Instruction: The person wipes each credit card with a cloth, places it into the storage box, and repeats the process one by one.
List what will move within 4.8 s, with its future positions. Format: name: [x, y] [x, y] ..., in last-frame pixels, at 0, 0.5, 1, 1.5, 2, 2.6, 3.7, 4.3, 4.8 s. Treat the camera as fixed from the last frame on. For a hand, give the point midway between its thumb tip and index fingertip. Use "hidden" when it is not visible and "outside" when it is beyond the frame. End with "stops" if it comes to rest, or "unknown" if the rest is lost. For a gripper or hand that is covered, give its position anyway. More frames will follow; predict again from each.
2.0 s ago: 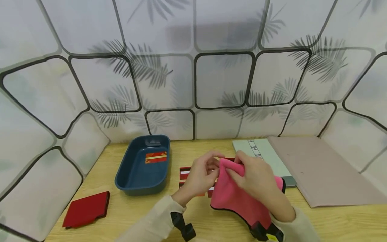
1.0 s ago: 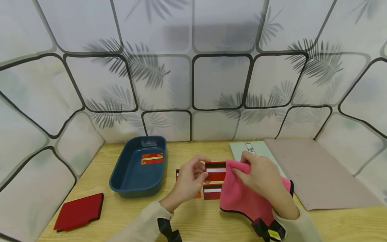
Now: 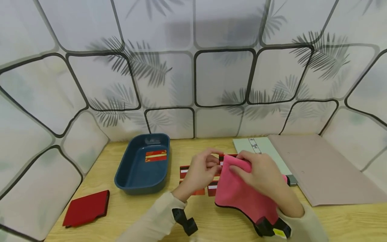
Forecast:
pink cloth with black trim: [244, 194] [245, 195] [253, 188] [265, 181] [262, 183] [245, 195] [240, 196] [248, 191] [251, 189]
red credit card with gold stripe: [226, 159] [226, 161] [224, 163] [221, 160] [217, 159] [223, 158] [223, 161] [218, 165] [218, 158]
left hand: [222, 159] [223, 163] [215, 159] [210, 158] [207, 155] [217, 159] [219, 162] [209, 161] [207, 159]
right hand: [233, 167] [234, 168] [246, 161] [259, 154] [257, 155] [235, 168] [231, 169] [242, 163] [245, 163]

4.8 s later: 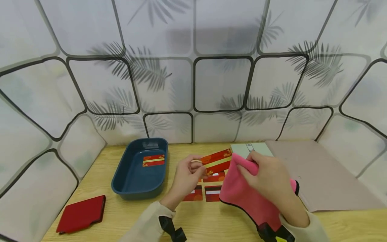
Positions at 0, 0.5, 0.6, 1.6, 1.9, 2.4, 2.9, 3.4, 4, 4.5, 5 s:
pink cloth with black trim: [249, 193] [239, 201] [240, 202] [252, 193] [257, 195] [242, 200] [240, 199] [245, 194] [252, 192] stops
red credit card with gold stripe: [216, 162] [227, 163] [229, 164] [219, 169] [215, 159] [225, 162] [220, 165] [212, 169] [158, 150] [151, 159] [154, 160]
left hand: [205, 163] [222, 167] [221, 168] [206, 163] [204, 155] [219, 161] [219, 167] [200, 162] [147, 144] [141, 155] [146, 153]
right hand: [243, 167] [228, 173] [229, 173] [246, 164] [248, 166] [232, 172] [233, 172] [241, 166] [246, 163] stops

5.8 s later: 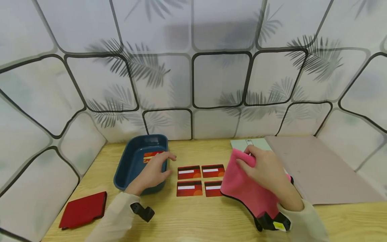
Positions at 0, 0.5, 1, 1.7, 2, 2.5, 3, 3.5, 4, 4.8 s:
pink cloth with black trim: [248, 189] [246, 192] [245, 191] [243, 193] [242, 192] [243, 193] [238, 203] [236, 196] [236, 198] [239, 196]
red credit card with gold stripe: [189, 172] [189, 172] [192, 172] [189, 171] [189, 171] [195, 165] [209, 163] [215, 158] [220, 159] [222, 161]
left hand: [175, 165] [191, 173] [192, 170] [191, 172] [193, 171] [197, 160] [216, 162] [220, 160] stops
right hand: [241, 160] [236, 163] [235, 164] [233, 165] [234, 165] [236, 166] [225, 175] [228, 167] [224, 169] [233, 166]

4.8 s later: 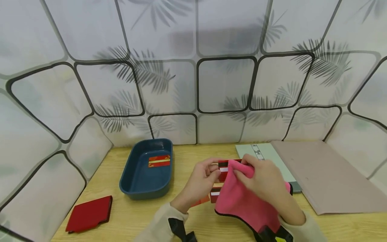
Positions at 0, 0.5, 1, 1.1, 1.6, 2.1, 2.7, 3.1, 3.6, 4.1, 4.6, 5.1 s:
pink cloth with black trim: [245, 202] [259, 193] [248, 206] [243, 210] [240, 206] [248, 200] [250, 211] [242, 205] [242, 204] [253, 204] [267, 199] [264, 199]
red credit card with gold stripe: [226, 167] [224, 162] [224, 168] [226, 168] [224, 168] [224, 167] [225, 165] [229, 164] [228, 166] [225, 172] [220, 160] [221, 151]
left hand: [224, 165] [214, 159] [220, 166] [224, 169] [225, 168] [216, 163] [213, 161] [226, 168] [226, 167] [220, 166] [209, 153] [210, 151]
right hand: [239, 171] [253, 162] [234, 175] [229, 178] [236, 176] [247, 171] [241, 180] [231, 177] [233, 171] [244, 171] [257, 169] [255, 170]

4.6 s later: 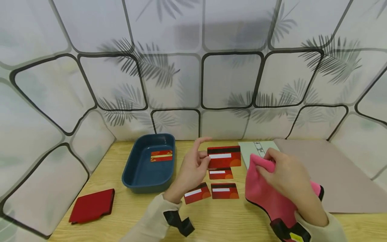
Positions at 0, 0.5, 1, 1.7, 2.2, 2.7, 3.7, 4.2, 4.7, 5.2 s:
pink cloth with black trim: [270, 198] [267, 198] [267, 204] [262, 208] [253, 207] [243, 204] [259, 192] [259, 195] [244, 207] [243, 206]
red credit card with gold stripe: [224, 157] [225, 149] [221, 150] [222, 153] [228, 160] [230, 163] [230, 161] [227, 160] [232, 162] [232, 163]
left hand: [212, 150] [214, 148] [211, 148] [212, 153] [219, 157] [227, 165] [218, 158] [216, 157] [224, 163] [227, 166]
right hand: [260, 167] [258, 168] [254, 173] [248, 178] [239, 178] [232, 174] [256, 162] [253, 164] [234, 177] [235, 173]

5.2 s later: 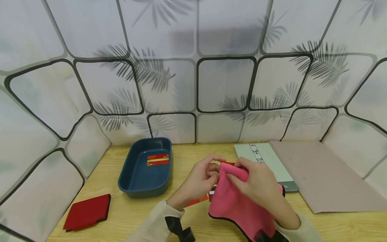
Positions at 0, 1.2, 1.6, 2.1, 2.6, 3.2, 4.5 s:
pink cloth with black trim: [239, 206] [261, 201] [251, 208] [240, 207] [245, 203] [252, 195] [259, 189]
red credit card with gold stripe: [228, 164] [222, 164] [225, 167] [231, 165] [233, 164] [228, 166] [157, 154]
left hand: [223, 168] [211, 160] [216, 163] [225, 168] [227, 167] [222, 162] [146, 149]
right hand: [231, 174] [254, 168] [240, 175] [232, 176] [238, 174] [246, 167] [252, 161]

